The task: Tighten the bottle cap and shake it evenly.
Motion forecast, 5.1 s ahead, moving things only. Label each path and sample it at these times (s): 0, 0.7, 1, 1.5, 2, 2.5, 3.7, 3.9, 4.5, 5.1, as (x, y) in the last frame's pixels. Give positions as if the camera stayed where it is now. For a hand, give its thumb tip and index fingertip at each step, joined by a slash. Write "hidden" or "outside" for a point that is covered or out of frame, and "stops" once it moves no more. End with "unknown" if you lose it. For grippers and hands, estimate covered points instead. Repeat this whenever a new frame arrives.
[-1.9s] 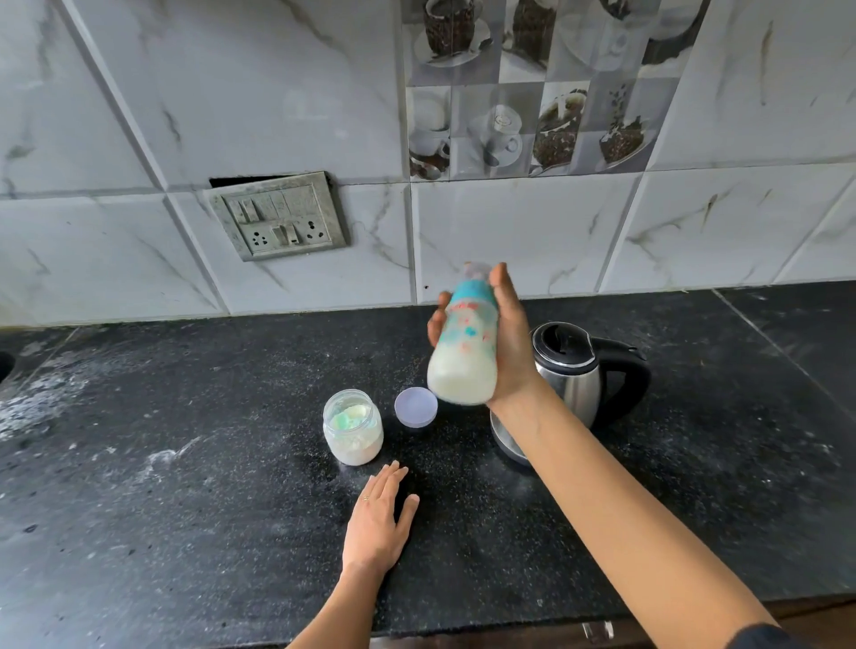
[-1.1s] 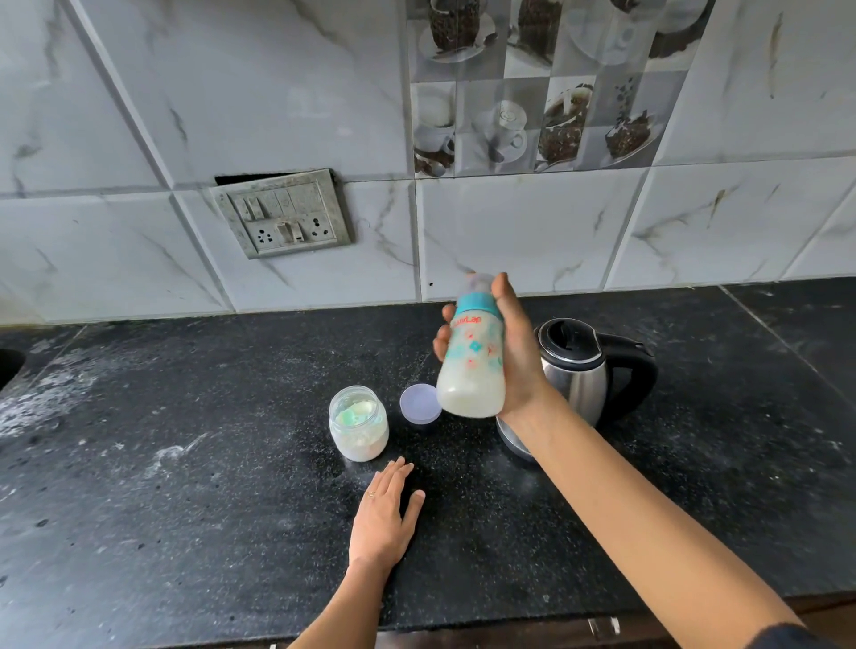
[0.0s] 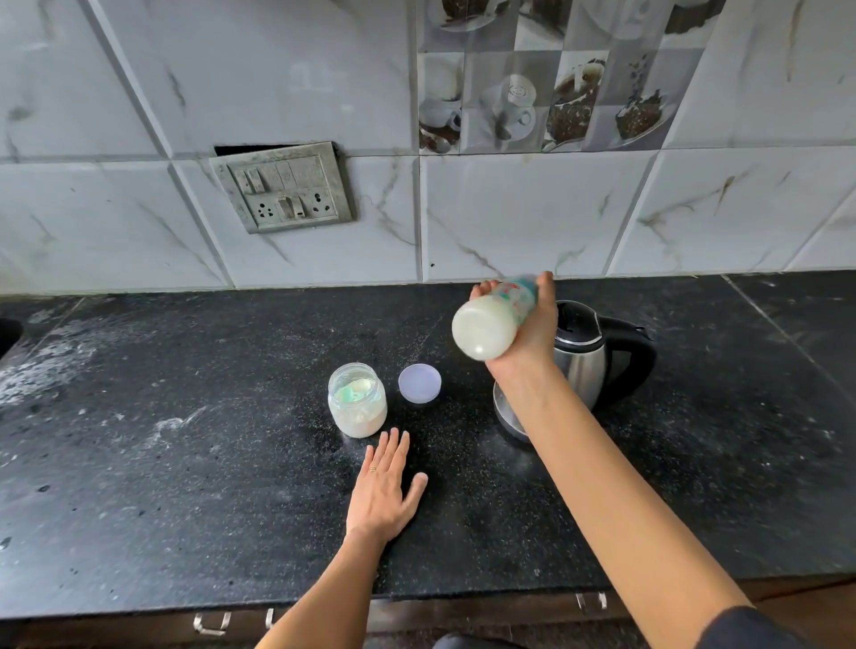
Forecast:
baby bottle with blue collar: (494, 317) (467, 331) (470, 329) (491, 310) (485, 312) (473, 333) (471, 304) (455, 322) (461, 306) (472, 310)
right hand: (536, 261)/(496, 281) (488, 253)/(452, 282) (492, 250)/(455, 281) (529, 241)/(486, 264) (519, 242)/(475, 267) (501, 252)/(458, 285) (506, 238)/(463, 259) (484, 243)/(446, 253) (496, 228)/(455, 236) (509, 239)/(465, 259)

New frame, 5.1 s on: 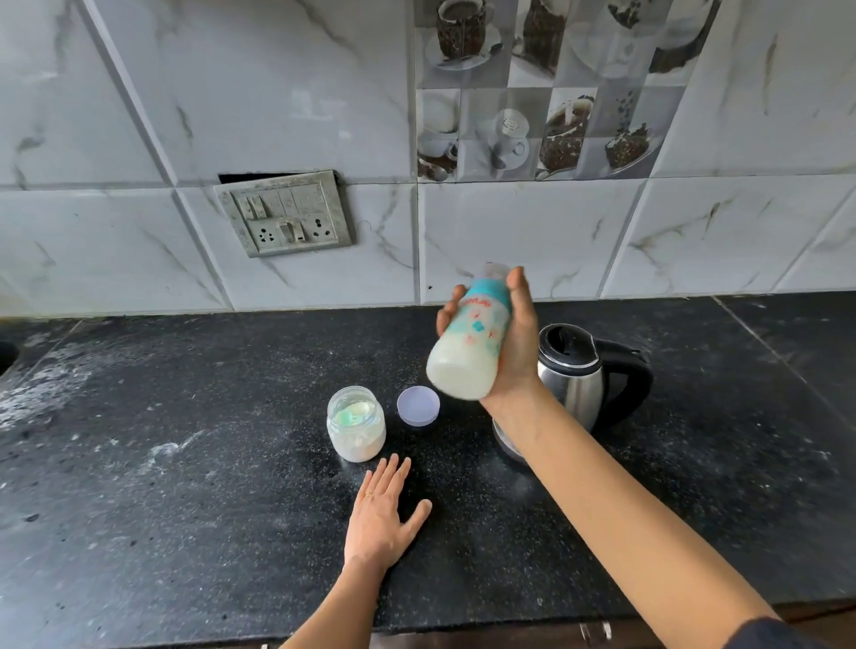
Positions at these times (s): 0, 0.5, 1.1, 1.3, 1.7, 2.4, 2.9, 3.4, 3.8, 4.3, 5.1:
baby bottle with blue collar: (472, 336) (466, 338) (468, 331) (455, 346) (462, 327) (473, 334) (464, 331) (460, 337) (473, 313) (452, 334) (453, 349)
right hand: (507, 267)/(466, 287) (497, 269)/(453, 284) (504, 266)/(458, 283) (487, 272)/(446, 287) (500, 260)/(456, 280) (480, 275)/(438, 282) (468, 269)/(438, 280) (472, 268)/(432, 287) (492, 250)/(463, 268) (465, 264)/(427, 279) (465, 285)/(446, 274)

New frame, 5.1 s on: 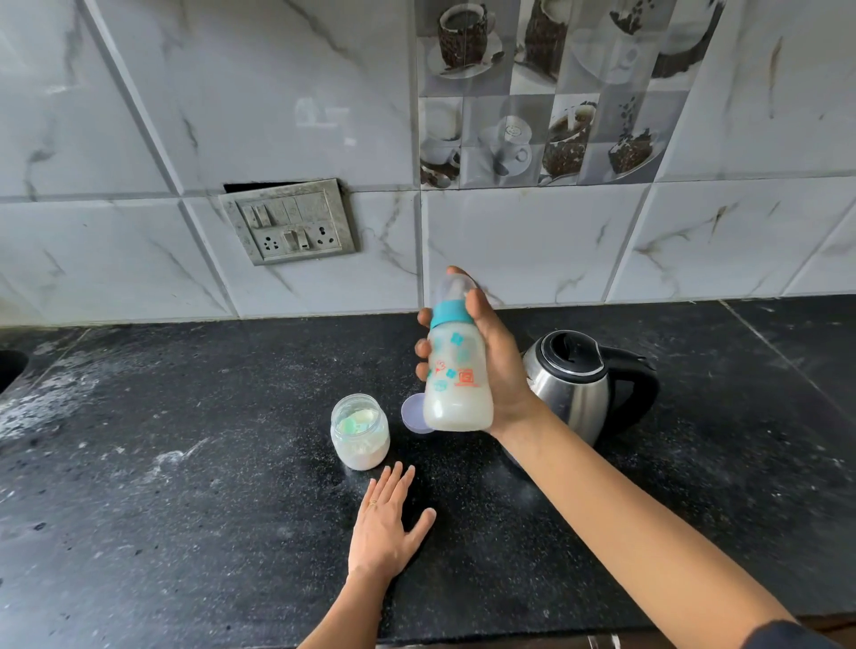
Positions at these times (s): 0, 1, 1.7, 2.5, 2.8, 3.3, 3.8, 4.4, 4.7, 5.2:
baby bottle with blue collar: (456, 359) (457, 346) (459, 344) (459, 345) (456, 338) (454, 341) (460, 347) (468, 346) (464, 338) (464, 345)
right hand: (468, 294)/(449, 283) (459, 281)/(443, 278) (463, 280)/(456, 274) (466, 274)/(454, 266) (471, 268)/(456, 264) (472, 279)/(463, 292) (477, 283)/(427, 304) (489, 284)/(444, 287) (480, 276)/(456, 265) (490, 283)/(454, 273)

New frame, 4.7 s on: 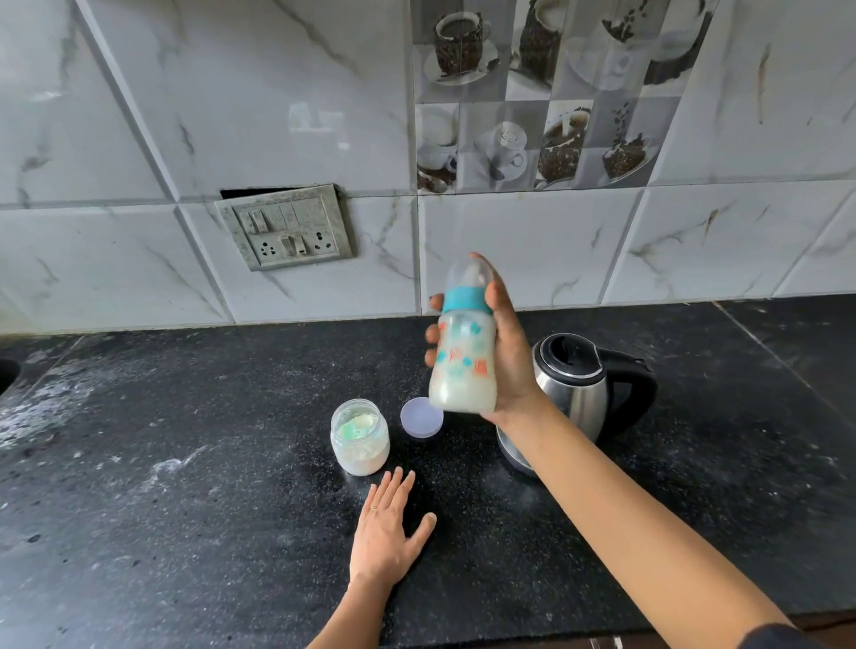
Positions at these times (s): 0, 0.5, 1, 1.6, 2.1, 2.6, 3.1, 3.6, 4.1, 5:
baby bottle with blue collar: (465, 343) (465, 350) (479, 332) (475, 349) (471, 314) (463, 320) (478, 314) (474, 346) (486, 335) (452, 360)
right hand: (481, 281)/(457, 270) (491, 287)/(454, 279) (505, 274)/(460, 290) (484, 328)/(458, 327) (482, 261)/(487, 230) (483, 256)/(455, 256) (504, 255)/(473, 259) (496, 281)/(460, 281) (520, 272)/(473, 290) (479, 296)/(426, 310)

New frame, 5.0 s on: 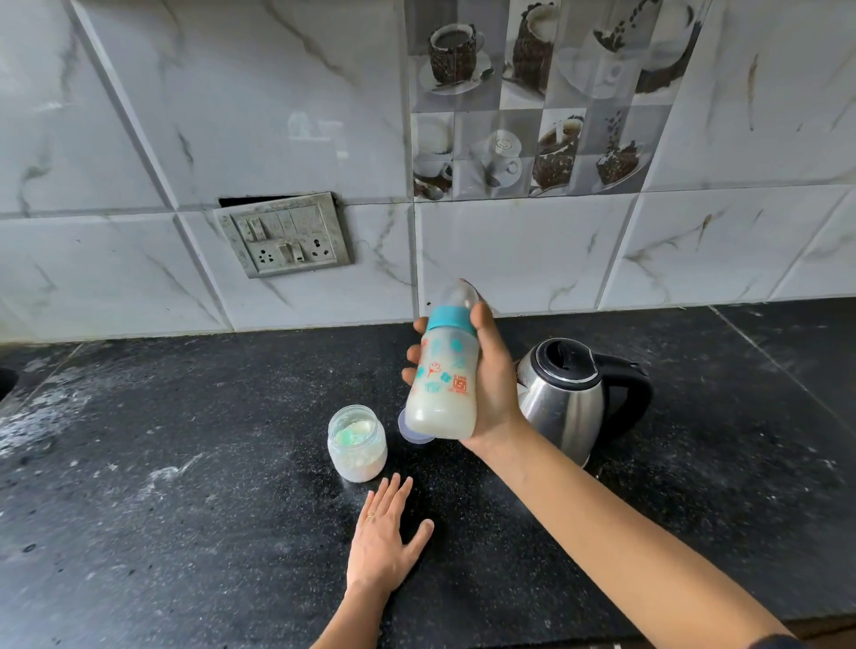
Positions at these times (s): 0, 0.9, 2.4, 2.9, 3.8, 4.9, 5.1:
baby bottle with blue collar: (447, 365) (466, 341) (469, 364) (475, 347) (464, 370) (469, 350) (478, 344)
right hand: (473, 302)/(421, 316) (497, 283)/(451, 297) (495, 298)/(446, 321) (505, 293)/(464, 308) (487, 308)/(447, 329) (494, 289)/(452, 305) (505, 288)/(464, 303)

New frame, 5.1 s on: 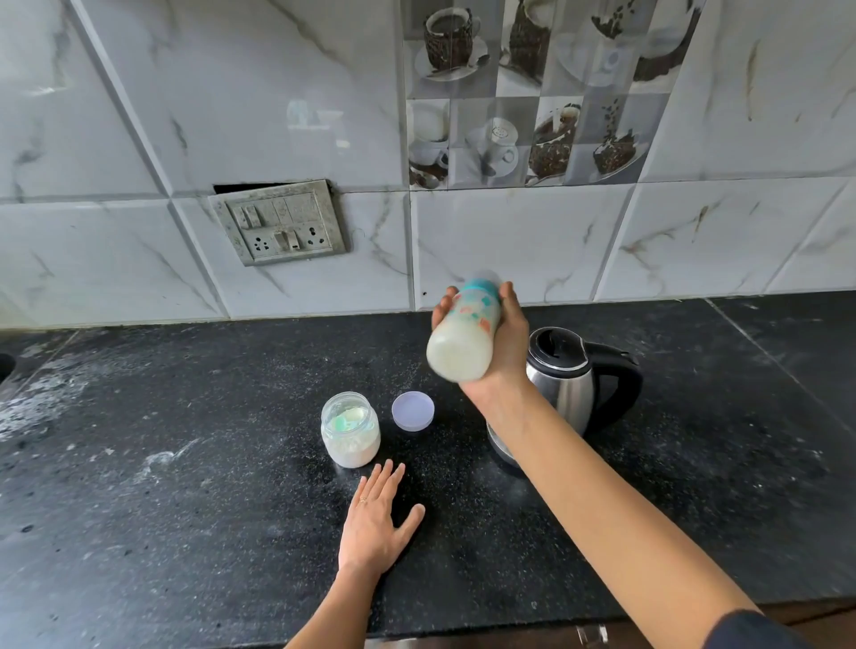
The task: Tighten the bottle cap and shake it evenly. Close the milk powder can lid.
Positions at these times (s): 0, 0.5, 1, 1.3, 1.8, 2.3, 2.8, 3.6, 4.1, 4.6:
baby bottle with blue collar: (467, 329) (476, 368) (477, 382) (451, 393) (429, 427) (435, 434) (420, 422) stops
round lavender lid: (412, 411) (412, 411) (412, 411) (412, 411) (412, 411) (412, 411) (404, 411) (352, 354) (347, 413) (345, 413)
left hand: (422, 503)/(401, 459) (424, 504)/(401, 461) (405, 496)/(391, 465) (356, 481)/(349, 476) (337, 470)/(316, 457) (346, 467)/(316, 446) (359, 453)/(319, 413) (359, 446)/(336, 403) (359, 444)/(330, 401) (358, 448)/(329, 404)
right hand: (495, 274)/(453, 288) (488, 303)/(435, 330) (484, 322)/(444, 326) (450, 362)/(435, 345) (443, 436)/(429, 400) (457, 447)/(433, 404) (412, 419)/(400, 381) (330, 367)/(357, 340) (342, 440)/(343, 381) (326, 440)/(364, 398)

